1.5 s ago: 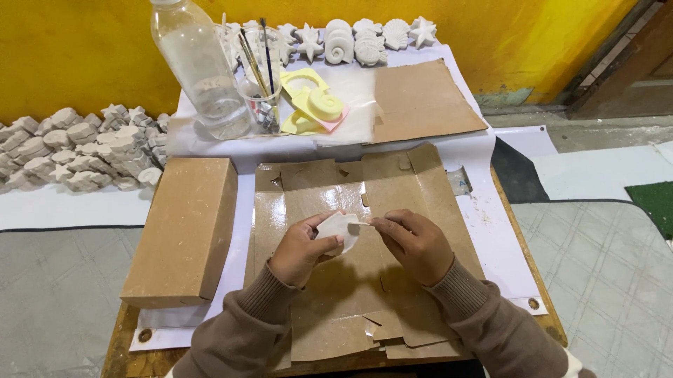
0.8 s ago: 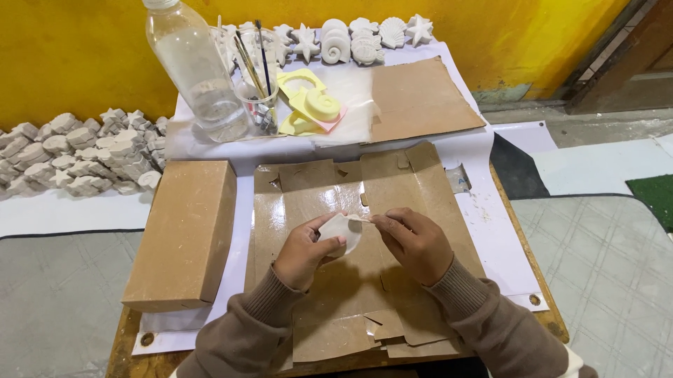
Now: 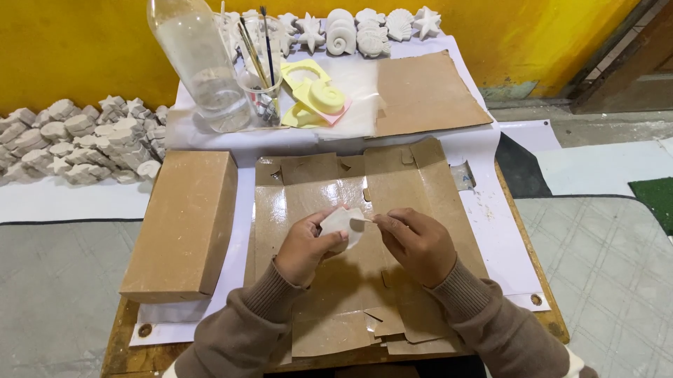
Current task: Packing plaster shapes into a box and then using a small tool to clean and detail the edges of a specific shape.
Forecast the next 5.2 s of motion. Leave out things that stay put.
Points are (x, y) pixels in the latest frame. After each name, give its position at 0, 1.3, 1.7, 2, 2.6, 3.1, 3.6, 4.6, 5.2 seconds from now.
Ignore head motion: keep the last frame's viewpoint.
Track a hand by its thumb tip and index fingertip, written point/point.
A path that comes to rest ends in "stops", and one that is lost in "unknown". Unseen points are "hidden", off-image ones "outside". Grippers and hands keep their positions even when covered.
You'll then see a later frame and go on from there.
right hand: (382, 221)/(376, 219) (381, 223)/(376, 222) (381, 226)/(375, 225) (381, 227)/(375, 225) (383, 226)/(376, 225) (383, 227)/(376, 225) (378, 231)/(372, 225) stops

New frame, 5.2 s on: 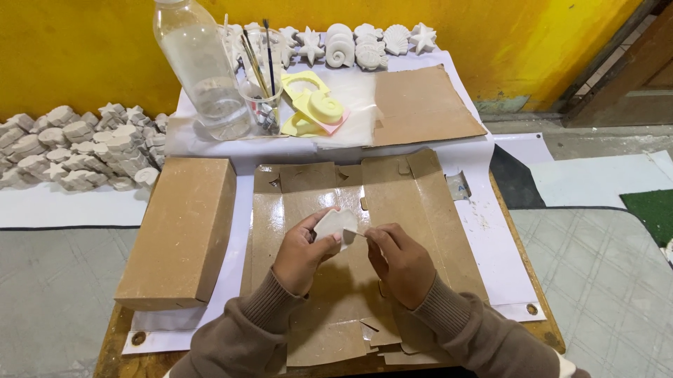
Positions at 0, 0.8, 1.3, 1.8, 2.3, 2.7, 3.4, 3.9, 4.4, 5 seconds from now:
white plaster shell shape: (335, 229) (345, 239) (341, 235) (345, 240) (344, 239) (347, 244) (342, 235) (323, 231) (340, 234) (342, 236)
small flat wooden stick: (359, 233) (363, 223) (362, 224) (362, 223) (362, 225) (361, 227) (375, 217) (367, 225) (359, 224) (358, 225)
left hand: (341, 238)/(337, 209) (349, 248)/(345, 219) (345, 246)/(342, 216) (348, 250)/(345, 219) (348, 250)/(347, 220) (351, 253)/(349, 223) (346, 239)/(340, 219) (328, 222)/(323, 217) (345, 244)/(339, 220) (348, 244)/(337, 218)
right hand: (372, 238)/(367, 232) (380, 227)/(375, 222) (380, 228)/(373, 222) (380, 228)/(373, 222) (379, 229)/(371, 224) (379, 229)/(372, 223) (389, 225)/(384, 218) (381, 232)/(376, 224) (376, 230)/(367, 225) (376, 230)/(368, 226)

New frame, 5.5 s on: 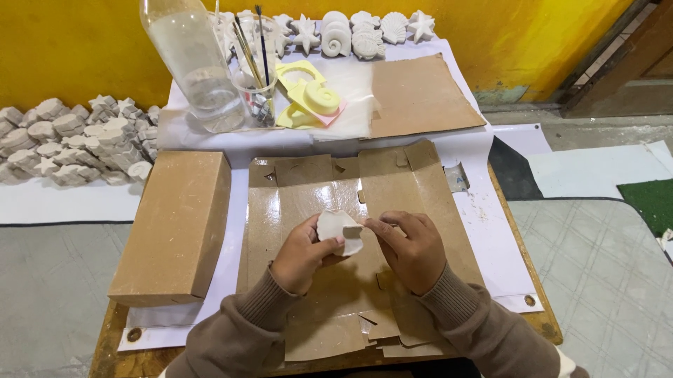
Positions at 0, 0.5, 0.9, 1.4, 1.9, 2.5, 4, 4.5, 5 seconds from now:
white plaster shell shape: (339, 231) (349, 241) (344, 237) (348, 244) (348, 240) (345, 239) (334, 228) (327, 221) (330, 224)
left hand: (345, 241)/(339, 216) (352, 251)/(348, 225) (349, 247)/(343, 219) (354, 254)/(350, 225) (351, 251)/(349, 224) (349, 248)/(343, 219) (339, 238)/(329, 210) (335, 230)/(323, 202) (335, 233)/(322, 206)

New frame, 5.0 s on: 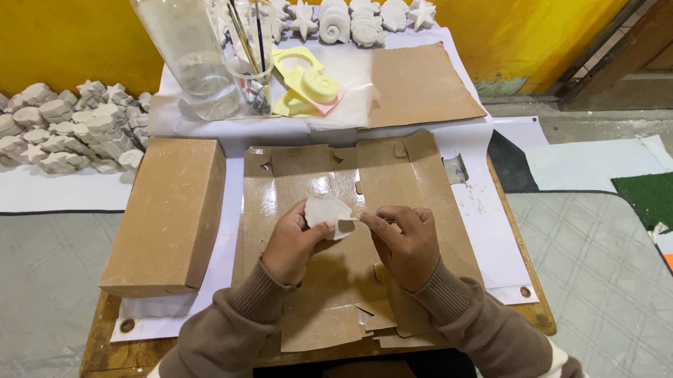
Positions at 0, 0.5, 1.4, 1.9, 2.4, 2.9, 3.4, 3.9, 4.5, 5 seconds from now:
white plaster shell shape: (328, 214) (324, 211) (320, 208) (320, 209) (334, 219) (337, 221) (337, 223) (337, 222) (344, 230) (338, 224)
left hand: (332, 224)/(319, 196) (330, 221)/(317, 193) (325, 216)/(312, 188) (326, 217)/(311, 188) (338, 229)/(326, 199) (340, 230)/(332, 201) (343, 232)/(335, 203) (342, 231)/(333, 202) (345, 236)/(337, 208) (344, 234)/(338, 205)

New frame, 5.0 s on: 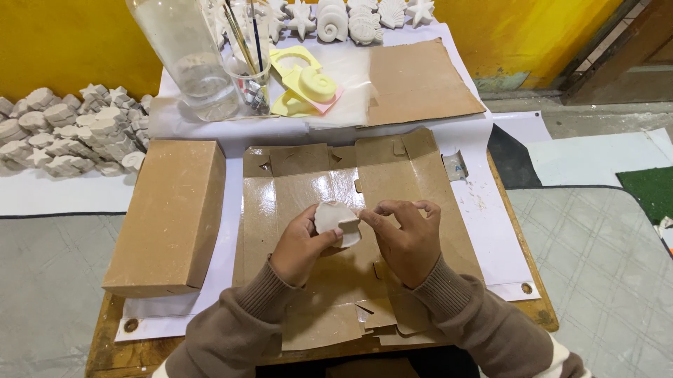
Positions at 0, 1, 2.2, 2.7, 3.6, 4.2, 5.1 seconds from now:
small flat wooden stick: (352, 219) (367, 202) (356, 210) (355, 211) (353, 215) (354, 210) (352, 215)
left hand: (343, 233)/(337, 204) (342, 230)/(334, 207) (352, 240)/(350, 222) (351, 238)/(348, 219) (347, 234)/(341, 211) (348, 239)/(343, 216) (347, 236)/(344, 215)
right hand: (375, 216)/(361, 213) (387, 207)/(377, 200) (372, 213)/(369, 210) (372, 214)/(369, 211) (370, 216)/(366, 213) stops

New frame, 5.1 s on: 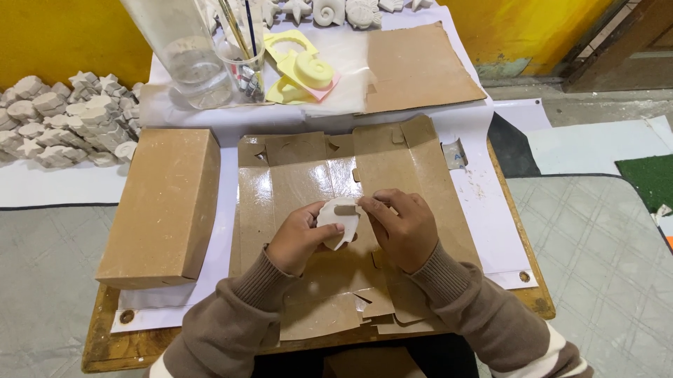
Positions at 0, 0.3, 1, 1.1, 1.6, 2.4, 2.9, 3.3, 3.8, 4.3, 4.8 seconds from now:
white plaster shell shape: (338, 222) (337, 222) (336, 219) (333, 215) (330, 212) (336, 214) (332, 211) (327, 208) (328, 209) (327, 207) (327, 203)
small flat wooden stick: (350, 205) (349, 206) (348, 208) (348, 207) (368, 192) (351, 199) (363, 198) (360, 201) (355, 197) (353, 200) (350, 200)
left hand: (345, 226)/(342, 205) (345, 226)/(342, 204) (343, 224)/(339, 201) (342, 222)/(337, 199) (335, 217)/(328, 197) (340, 215)/(338, 206) (336, 211)/(335, 203) (332, 210)/(333, 198) (334, 210)/(329, 192) (335, 213)/(327, 190) (333, 211)/(324, 188)
right hand: (368, 205)/(360, 201) (367, 207)/(358, 202) (368, 209)/(359, 203) (369, 209)/(359, 204) (383, 197)/(378, 192) (370, 204)/(361, 193) (381, 203)/(376, 193) (377, 202)/(377, 197) (372, 200)/(368, 194) (371, 202)/(367, 198) (367, 205)/(363, 201)

